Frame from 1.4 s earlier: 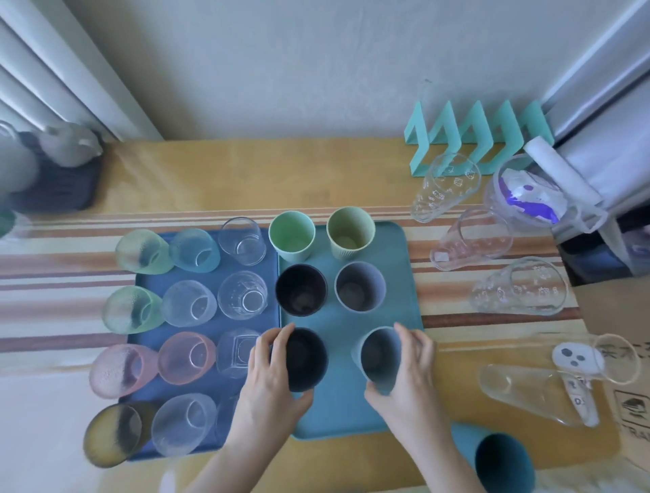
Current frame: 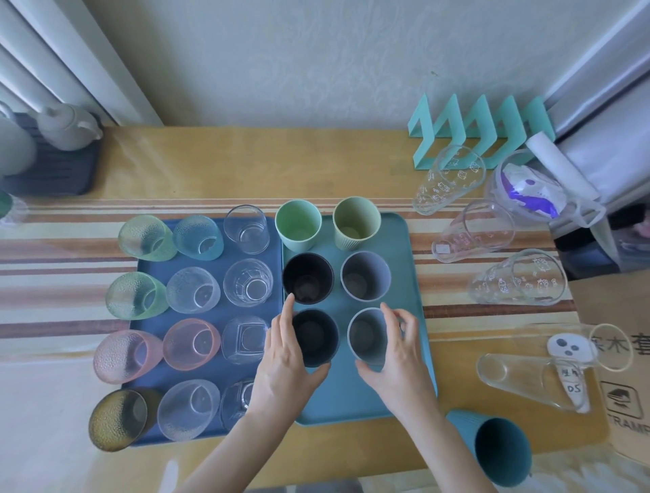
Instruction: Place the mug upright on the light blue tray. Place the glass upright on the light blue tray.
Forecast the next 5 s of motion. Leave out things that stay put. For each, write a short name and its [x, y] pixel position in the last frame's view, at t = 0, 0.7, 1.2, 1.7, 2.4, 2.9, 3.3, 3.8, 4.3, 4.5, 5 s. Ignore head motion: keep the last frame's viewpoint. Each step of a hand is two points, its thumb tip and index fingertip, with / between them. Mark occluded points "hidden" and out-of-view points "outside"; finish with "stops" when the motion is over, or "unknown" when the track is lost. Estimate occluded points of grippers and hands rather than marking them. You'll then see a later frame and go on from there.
dark teal cup: [491, 445] [491, 445] [491, 445] [498, 450] [323, 424] [314, 411] [320, 410] stops
plain clear tall glass: [528, 380] [528, 380] [528, 380] [528, 380] [528, 380] [528, 380] [528, 380] [532, 377] [422, 419] [388, 407] [396, 405]
left hand: [329, 364]/[298, 295] [332, 367]/[296, 299] [336, 383]/[286, 304] [413, 470]/[430, 391] [300, 376]/[305, 327] [304, 373]/[307, 329] [306, 388]/[314, 341] [307, 385]/[313, 338] [312, 375]/[316, 331] [310, 373]/[316, 329] [375, 335]/[388, 295]
right hand: [355, 359]/[379, 305] [359, 357]/[380, 303] [367, 379]/[410, 315] [456, 458]/[531, 431] [300, 451]/[337, 384] [289, 435]/[337, 374] [483, 421]/[577, 415] [515, 370]/[564, 365] [392, 439]/[434, 398] [360, 424]/[397, 384] [404, 437]/[454, 373]

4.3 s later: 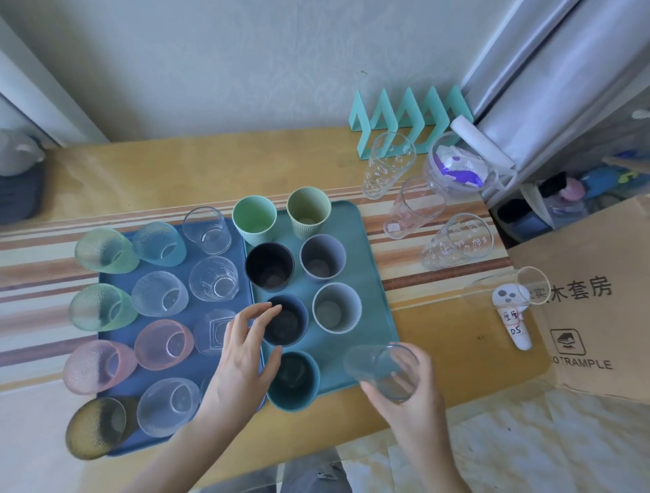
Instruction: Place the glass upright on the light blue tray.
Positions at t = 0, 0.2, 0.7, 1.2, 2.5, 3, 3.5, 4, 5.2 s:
plain clear tall glass: [384, 369] [355, 366] stops
yellow-tinted tall glass: [510, 289] [510, 289] [510, 289] [514, 287] [421, 352] [407, 355] stops
wide glass with white lettering: [458, 243] [458, 243] [458, 243] [467, 241] [401, 289] [394, 298] [396, 305] [390, 300] [390, 300]
left hand: [281, 347]/[280, 308] [280, 347]/[280, 307] [332, 302]/[339, 264] [454, 254]/[488, 208] [382, 298]/[426, 260] [377, 312]/[416, 269] [380, 322]/[416, 272] [392, 291]/[403, 239] [379, 191]/[376, 137]
right hand: [360, 391]/[391, 348] [331, 384]/[359, 343] [366, 383]/[406, 326] [495, 294]/[552, 279] [409, 374]/[429, 332] [395, 376]/[416, 333] [397, 374]/[415, 330] [430, 335]/[446, 287] [411, 233]/[456, 197]

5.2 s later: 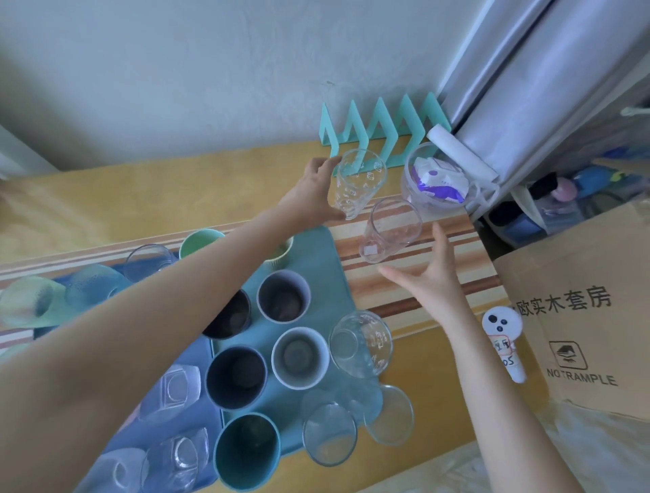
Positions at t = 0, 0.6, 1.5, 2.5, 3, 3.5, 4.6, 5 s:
pink-tinted tall glass: [390, 229] [386, 228] [337, 277] stops
tall glass with white print: [357, 182] [363, 182] [329, 224] [322, 223] [313, 225] [321, 223] stops
left hand: [345, 218]/[339, 156] [368, 202]/[363, 145] [322, 255]/[333, 196] [314, 240]/[317, 178] [249, 255]/[252, 217] [221, 247]/[226, 212] [210, 375]/[217, 335] [209, 395]/[210, 356]
right hand: [380, 267]/[431, 221] [370, 236]/[405, 194] [321, 301]/[343, 241] [317, 273]/[357, 216] [305, 238]/[305, 188] [320, 254]/[359, 194] [335, 371]/[364, 299] [337, 368]/[365, 300]

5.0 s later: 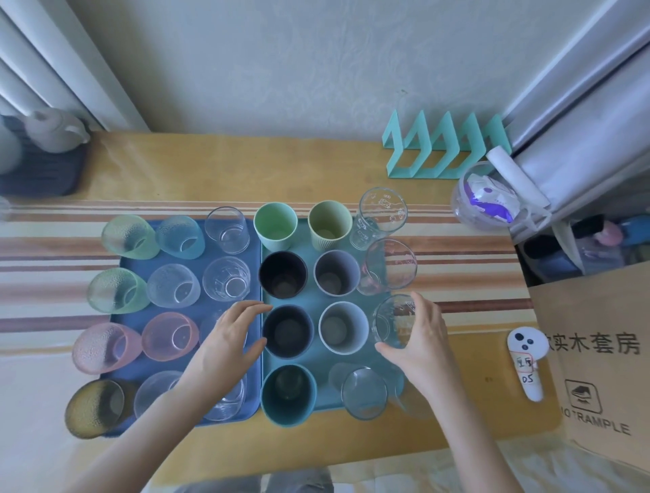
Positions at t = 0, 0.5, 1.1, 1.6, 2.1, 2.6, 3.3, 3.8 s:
left hand: [264, 342]/[270, 309] [275, 387]/[258, 372] [282, 380]/[275, 366] [369, 447]/[379, 369] [353, 426]/[362, 368] [356, 432]/[371, 371] [287, 445]/[271, 370] [301, 430]/[282, 369]
right hand: [375, 343]/[411, 290] [392, 422]/[426, 360] [400, 413]/[419, 364] [400, 413]/[417, 366] [401, 412]/[417, 365] [404, 410]/[415, 361] [337, 449]/[368, 371] [337, 421]/[365, 378]

